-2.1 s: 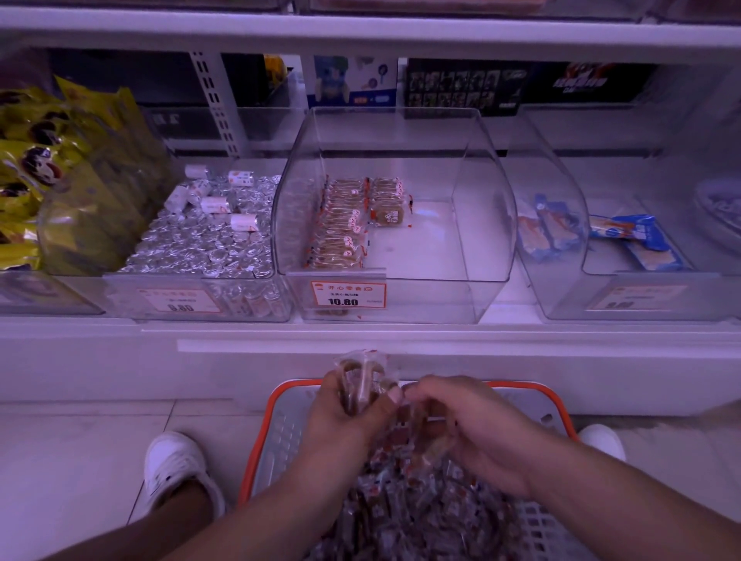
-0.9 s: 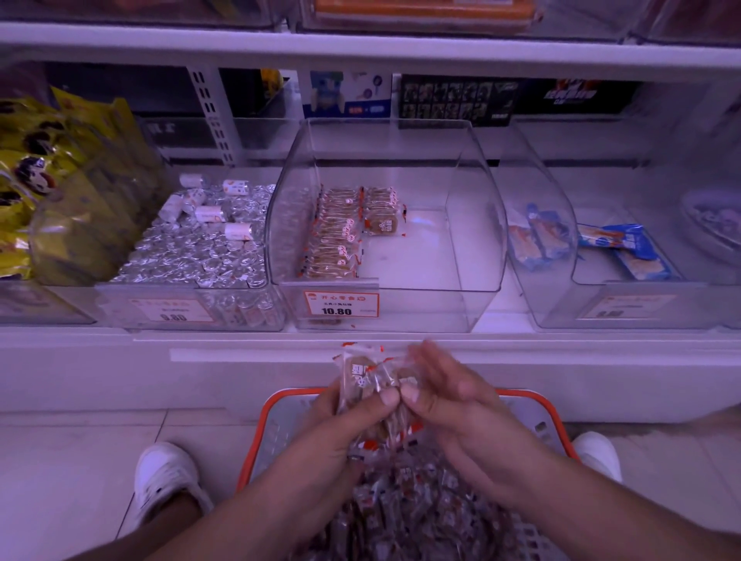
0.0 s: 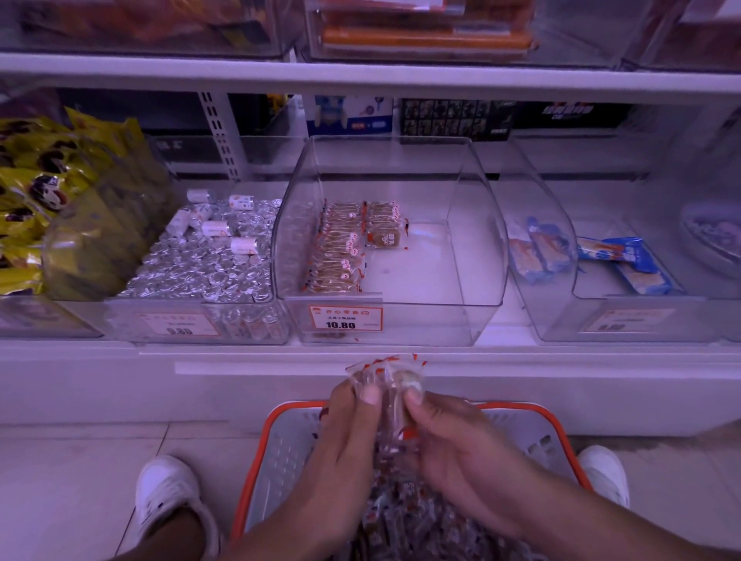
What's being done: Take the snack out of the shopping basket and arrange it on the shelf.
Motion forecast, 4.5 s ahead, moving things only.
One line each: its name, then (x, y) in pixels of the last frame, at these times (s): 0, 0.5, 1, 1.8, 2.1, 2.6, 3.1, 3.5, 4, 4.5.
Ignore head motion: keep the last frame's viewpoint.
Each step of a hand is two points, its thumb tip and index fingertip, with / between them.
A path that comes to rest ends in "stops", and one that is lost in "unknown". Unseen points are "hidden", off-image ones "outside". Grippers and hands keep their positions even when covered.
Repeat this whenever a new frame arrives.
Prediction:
bunch of clear-wrapped brown snacks: (391, 399) (415, 269) (382, 245) (379, 245) (378, 248) (382, 254) stops
left hand: (372, 383)/(395, 371) (291, 266)/(319, 256) (285, 276)/(274, 244) (285, 282)/(275, 254) (285, 282)/(276, 253) (282, 303)/(288, 268) (356, 533)/(354, 489) outside/(386, 521) outside/(368, 540) (368, 556)/(384, 520)
right hand: (394, 392)/(360, 390) (394, 279)/(393, 266) (379, 269)/(379, 227) (374, 270)/(374, 229) (370, 277)/(378, 220) (409, 219)/(396, 191) (459, 537)/(477, 476) outside/(441, 507) outside/(406, 524) (396, 557)/(404, 541)

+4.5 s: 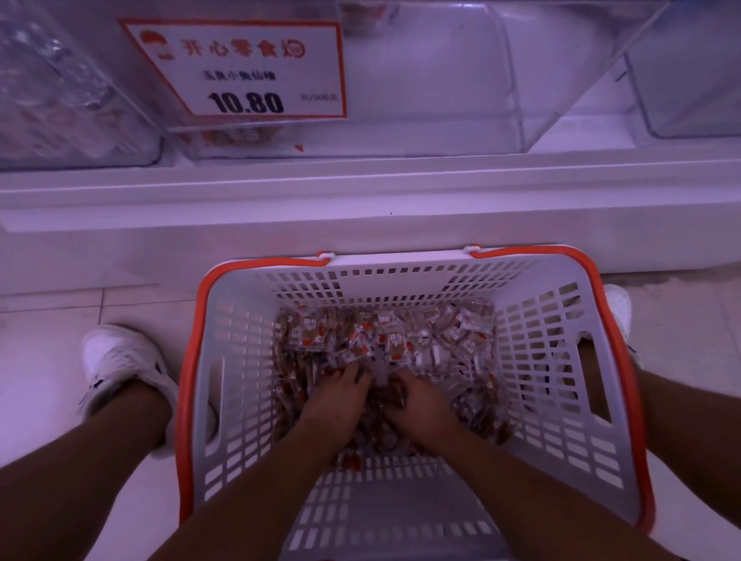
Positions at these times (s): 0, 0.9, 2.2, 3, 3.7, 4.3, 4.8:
bunch of clear-wrapped brown snacks: (382, 391) (418, 325) (411, 265) (404, 244) (359, 300) (366, 283) (398, 292)
left hand: (352, 403)/(368, 370) (369, 319)/(358, 335) (319, 289)/(327, 242) (302, 213)/(319, 211) (305, 240)/(312, 197) (382, 232)/(348, 198) (477, 302)/(425, 228)
right hand: (381, 403)/(389, 386) (439, 330)/(420, 328) (468, 289)/(415, 160) (433, 242)/(457, 118) (346, 354)/(335, 263) (350, 304)/(311, 289) (409, 201)/(345, 266)

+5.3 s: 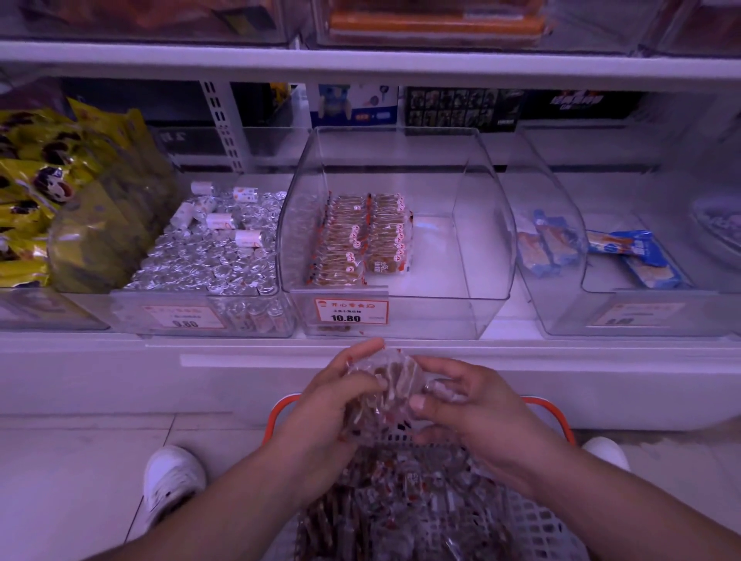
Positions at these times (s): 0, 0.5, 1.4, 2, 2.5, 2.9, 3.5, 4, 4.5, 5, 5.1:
bunch of clear-wrapped brown snacks: (394, 391) (383, 392) (386, 391) (409, 395) (402, 248) (395, 267) (390, 269) (390, 270) (389, 266) (388, 267) (389, 276)
left hand: (392, 387)/(394, 345) (402, 386)/(390, 356) (411, 395)/(388, 346) (389, 366)/(390, 320) (266, 267)/(271, 240) (276, 277)/(275, 244) (285, 283)/(274, 244) (285, 288)/(274, 244) (284, 291)/(274, 244) (284, 293)/(274, 245) (282, 291)/(268, 243)
right hand: (410, 406)/(404, 364) (458, 353)/(447, 340) (428, 374)/(403, 367) (420, 386)/(367, 371) (399, 273)/(387, 236) (390, 301)/(377, 242) (397, 301)/(379, 230) (386, 295)/(371, 261) (385, 294)/(374, 248) (390, 294)/(386, 229) (394, 270)/(398, 212)

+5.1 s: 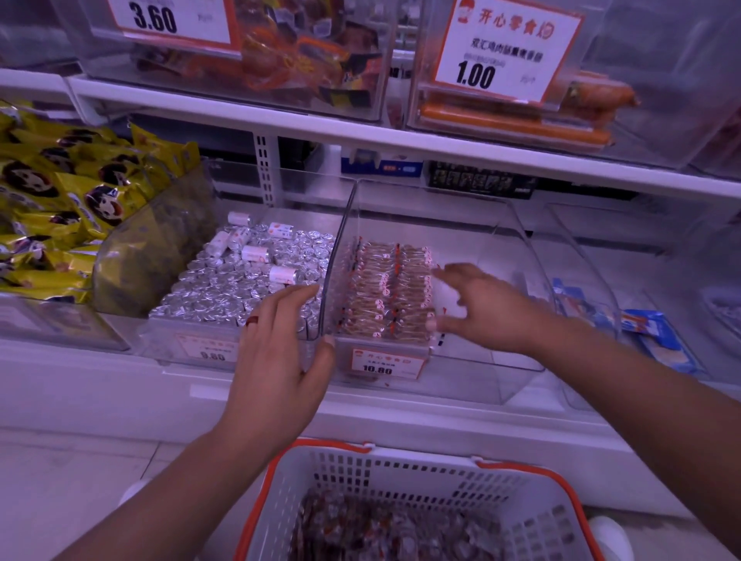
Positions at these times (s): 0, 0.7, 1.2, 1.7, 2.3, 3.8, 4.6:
bunch of clear-wrapped brown snacks: hidden hidden hidden (396, 560) outside (423, 467) (428, 424)
left hand: (325, 338)/(316, 287) outside/(356, 527) outside/(388, 537) outside/(380, 521) outside/(375, 549) (415, 462)/(424, 484) (442, 411)/(380, 349)
right hand: (427, 324)/(432, 267) (432, 557)/(456, 515) outside/(414, 553) outside/(422, 518) outside/(424, 554) (421, 463)/(416, 444) (414, 446)/(415, 390)

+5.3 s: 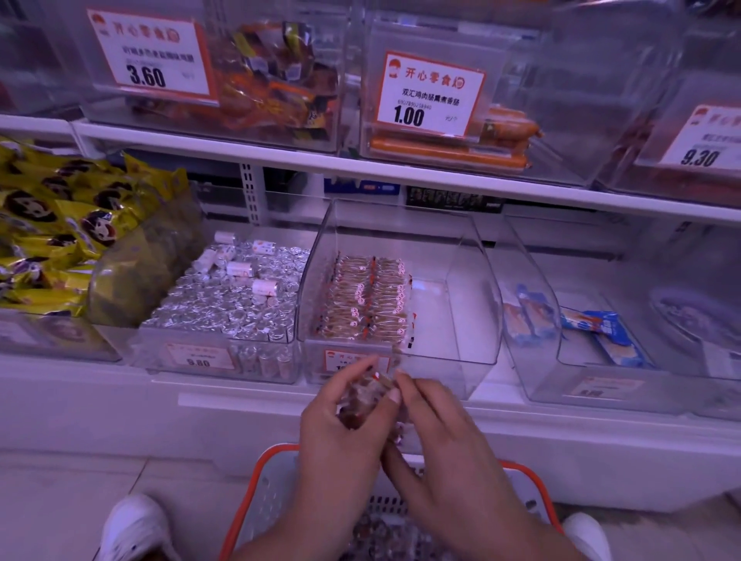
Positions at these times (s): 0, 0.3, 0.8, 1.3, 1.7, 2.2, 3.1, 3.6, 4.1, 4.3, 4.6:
bunch of clear-wrapped brown snacks: (370, 403) (410, 319) (395, 349) (399, 363) (400, 369) stops
left hand: (396, 391)/(384, 360) (329, 325)/(326, 285) (288, 324)/(292, 299) (296, 325)/(296, 298) (295, 328)/(296, 298) (295, 330)/(296, 299) (353, 471)/(369, 453) outside outside outside outside
right hand: (380, 440)/(386, 373) (406, 341)/(400, 308) (395, 367)/(375, 339) (400, 360)/(393, 353) (396, 358)/(398, 355) (395, 315)/(401, 328) (440, 418)/(420, 415) outside outside outside outside

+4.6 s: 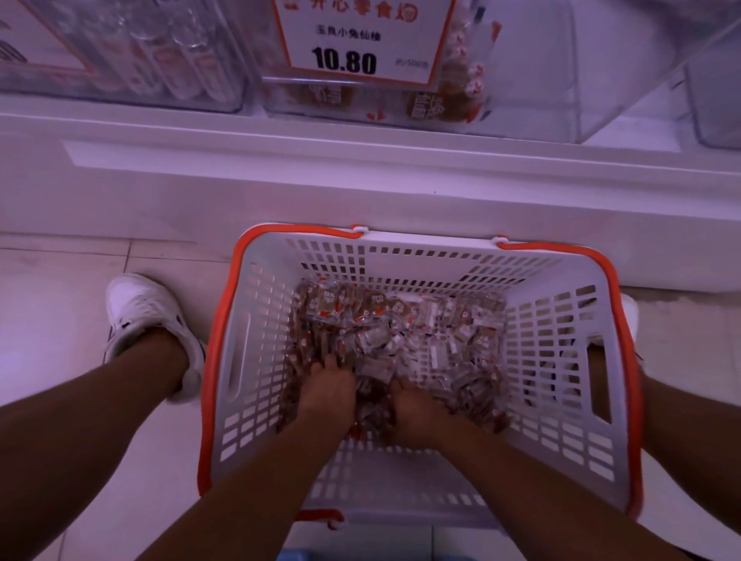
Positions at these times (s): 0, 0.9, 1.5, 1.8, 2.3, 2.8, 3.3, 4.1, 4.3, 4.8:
bunch of clear-wrapped brown snacks: (373, 399) (429, 307) (443, 302) (462, 263) (457, 262) (460, 240) (436, 240) (430, 255) (425, 235) (417, 263)
left hand: (342, 383)/(344, 354) (391, 297)/(382, 272) (441, 243)/(462, 279) (393, 240)/(400, 227) (399, 238)/(397, 242) (416, 223)/(415, 225) (365, 240)/(409, 197) (457, 235)/(460, 192) (451, 220)/(444, 171) (451, 186)/(448, 172)
right hand: (372, 427)/(376, 381) (478, 280)/(464, 284) (456, 264)/(438, 244) (507, 211)/(481, 200) (485, 239)/(462, 213) (482, 215)/(467, 176) (467, 231)/(448, 207) (434, 246)/(447, 174) (489, 199)/(468, 172) (467, 246)/(426, 226)

